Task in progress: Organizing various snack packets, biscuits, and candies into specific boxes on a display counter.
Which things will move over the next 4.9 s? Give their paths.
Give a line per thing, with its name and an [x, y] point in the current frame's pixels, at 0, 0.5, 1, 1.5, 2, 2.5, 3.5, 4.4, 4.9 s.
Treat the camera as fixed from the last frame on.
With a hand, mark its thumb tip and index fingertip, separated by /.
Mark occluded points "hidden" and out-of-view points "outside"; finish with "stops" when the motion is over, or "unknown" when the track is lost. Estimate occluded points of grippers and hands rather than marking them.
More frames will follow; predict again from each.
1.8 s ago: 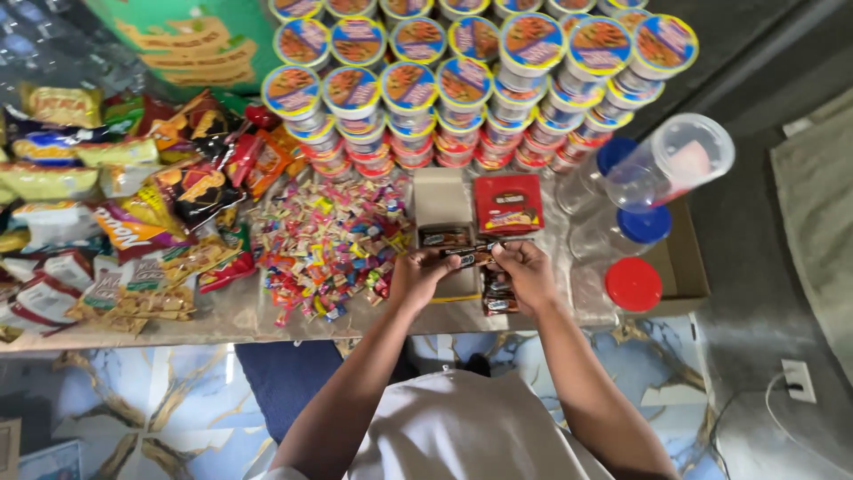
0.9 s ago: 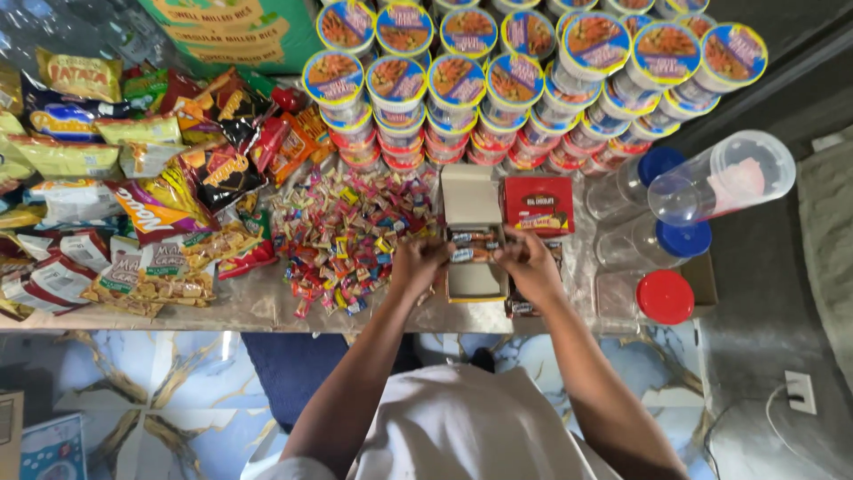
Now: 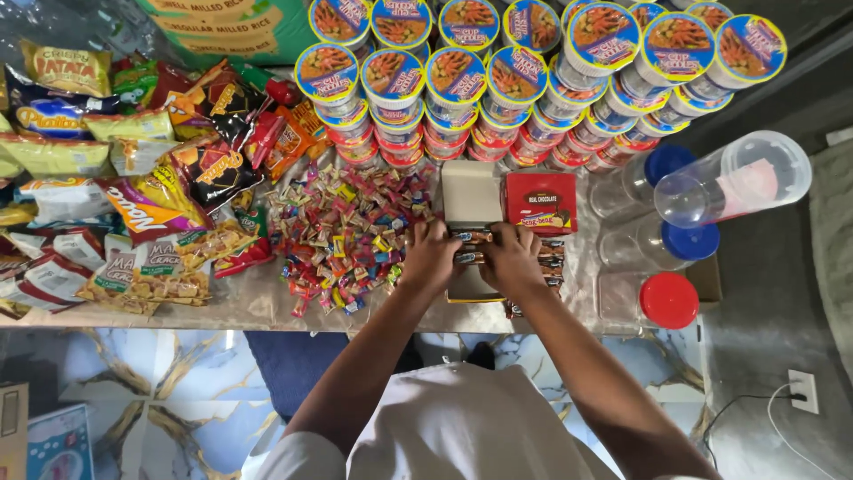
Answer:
brown wrapped chocolate bar: hidden hidden hidden hidden hidden [531, 281] [494, 241] [477, 253] [473, 267]
left hand: [459, 266]/[459, 249] [452, 251]/[452, 254] [452, 248]/[451, 251] [456, 250]/[458, 248] [542, 291]/[536, 270] [542, 289]/[519, 273] [487, 243]/[483, 240] [450, 249]/[450, 258] [456, 258]/[454, 252]
right hand: [483, 267]/[482, 251] [488, 261]/[495, 239] [489, 256]/[489, 245] [492, 255]/[495, 238] [569, 271]/[572, 260] [555, 274]/[556, 270] [529, 245]/[534, 243] [504, 247]/[500, 250] [498, 280]/[486, 256]

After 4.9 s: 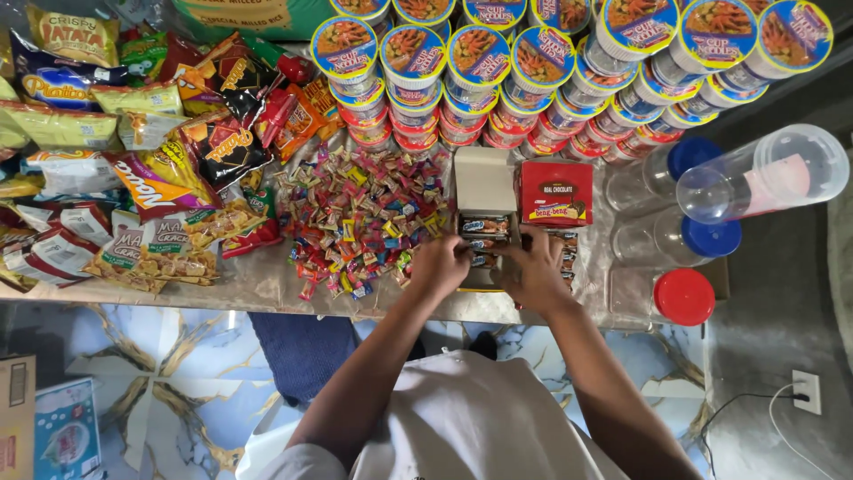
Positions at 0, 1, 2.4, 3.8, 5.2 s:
brown wrapped chocolate bar: hidden hidden [552, 261] [490, 265] [490, 277]
left hand: [470, 251]/[467, 245] [465, 260]/[461, 262] [549, 268]/[530, 249] [470, 270]/[475, 248] [469, 271]/[469, 267]
right hand: [511, 276]/[500, 250] [498, 272]/[499, 249] [576, 241]/[585, 238] [507, 268]/[511, 261] [506, 277]/[493, 263]

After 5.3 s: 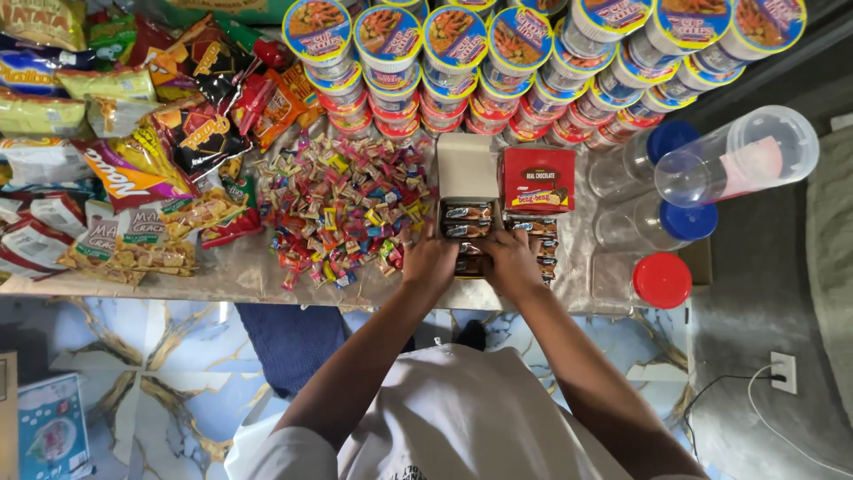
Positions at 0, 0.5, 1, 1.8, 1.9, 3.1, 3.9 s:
brown wrapped chocolate bar: hidden hidden hidden hidden hidden [530, 289] [555, 259]
left hand: [449, 253]/[452, 244] [442, 248]/[447, 232] [449, 249]/[454, 235] [446, 259]/[460, 232] [446, 259]/[458, 233] [519, 304]/[502, 276] [542, 261]/[525, 253]
right hand: [484, 266]/[475, 246] [482, 266]/[477, 245] [484, 267]/[476, 238] [484, 268]/[475, 227] [485, 274]/[474, 235] [550, 297]/[556, 294] [580, 271]/[574, 252]

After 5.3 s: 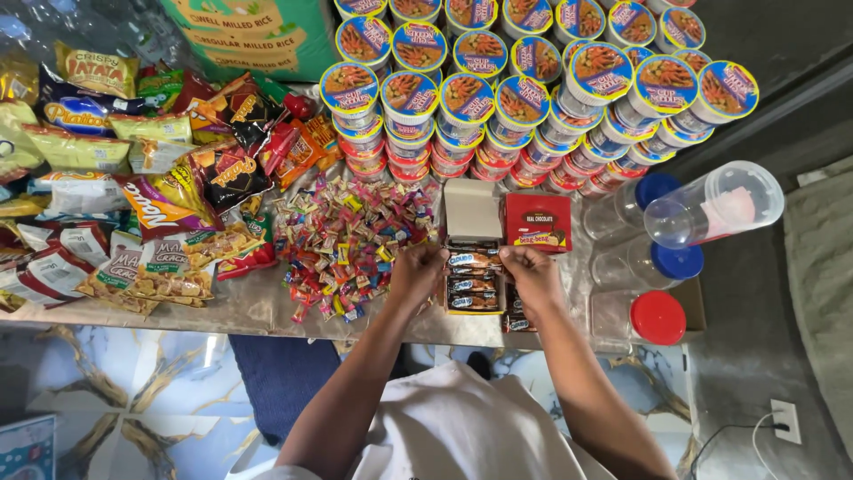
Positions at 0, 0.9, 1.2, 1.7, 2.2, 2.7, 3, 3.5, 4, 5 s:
brown wrapped chocolate bar: hidden hidden hidden hidden hidden hidden hidden [535, 312] [545, 299] [475, 264]
left hand: [445, 250]/[447, 255] [461, 261]/[458, 243] [449, 257]/[455, 248] [451, 260]/[457, 246] [451, 255]/[459, 248] [503, 265]/[503, 251] [533, 306]/[528, 288] [532, 333]/[512, 284] [558, 323]/[520, 280] [453, 259]/[455, 260]
right hand: [504, 251]/[502, 251] [479, 266]/[481, 247] [481, 267]/[481, 247] [482, 265]/[482, 246] [489, 258]/[485, 248] [523, 251]/[528, 235] [555, 280]/[555, 270] [544, 306]/[549, 306] [565, 298]/[566, 297] [503, 258]/[500, 264]

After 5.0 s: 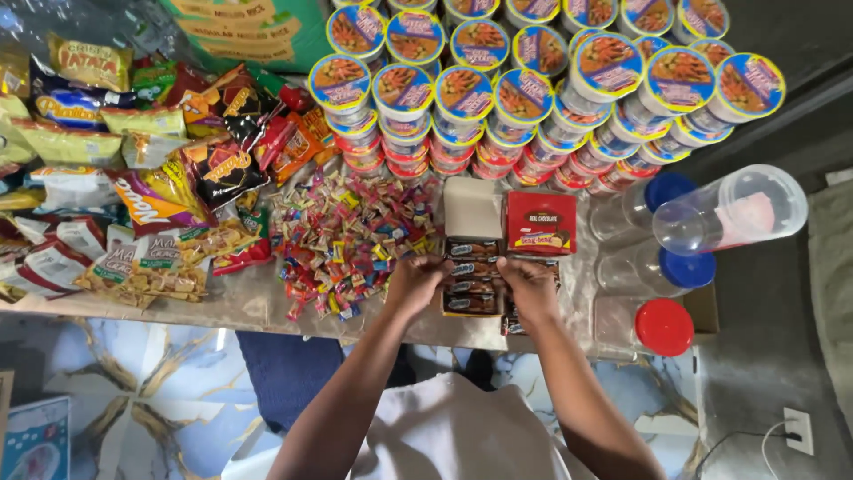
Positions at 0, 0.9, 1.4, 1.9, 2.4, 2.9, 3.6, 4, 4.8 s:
left hand: [449, 263]/[451, 263] [448, 266]/[446, 272] [446, 272]/[452, 265] [442, 269]/[448, 267] [442, 268]/[446, 269] [447, 271]/[446, 282] [445, 272]/[448, 278] [478, 286]/[480, 279] [540, 322]/[519, 301]
right hand: [500, 263]/[497, 269] [474, 287]/[476, 262] [483, 285]/[481, 262] [479, 282]/[483, 261] [483, 284]/[485, 271] [486, 282]/[486, 270] [483, 277]/[484, 269] [532, 275]/[532, 271] [558, 296]/[558, 300]

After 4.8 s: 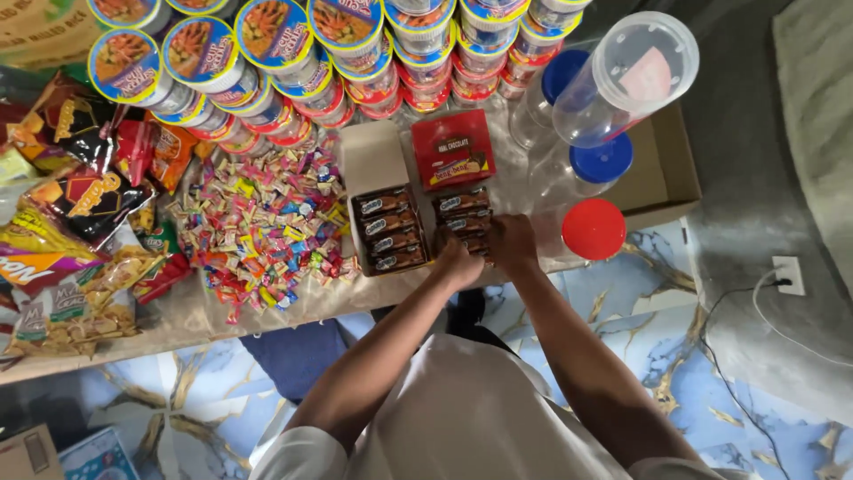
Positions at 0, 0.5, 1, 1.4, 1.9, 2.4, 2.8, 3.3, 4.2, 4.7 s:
brown wrapped chocolate bar: [468, 225] [466, 224] [442, 213] [386, 230] [386, 237] [385, 249] stops
left hand: [478, 256]/[456, 239] [479, 250]/[452, 229] [420, 219]/[421, 216] [363, 232]/[362, 233] [353, 234]/[359, 239] [366, 244]/[364, 246] [367, 257]/[352, 238] [359, 261]/[367, 256] [360, 257]/[366, 253] [364, 252]/[367, 230]
right hand: [488, 225]/[491, 228] [485, 227]/[492, 219] [469, 215]/[463, 210] [415, 217]/[416, 228] [413, 224]/[416, 236] [407, 242]/[409, 223] [397, 268]/[393, 241] [403, 263]/[390, 240] [398, 258]/[406, 231] [389, 260]/[393, 221]

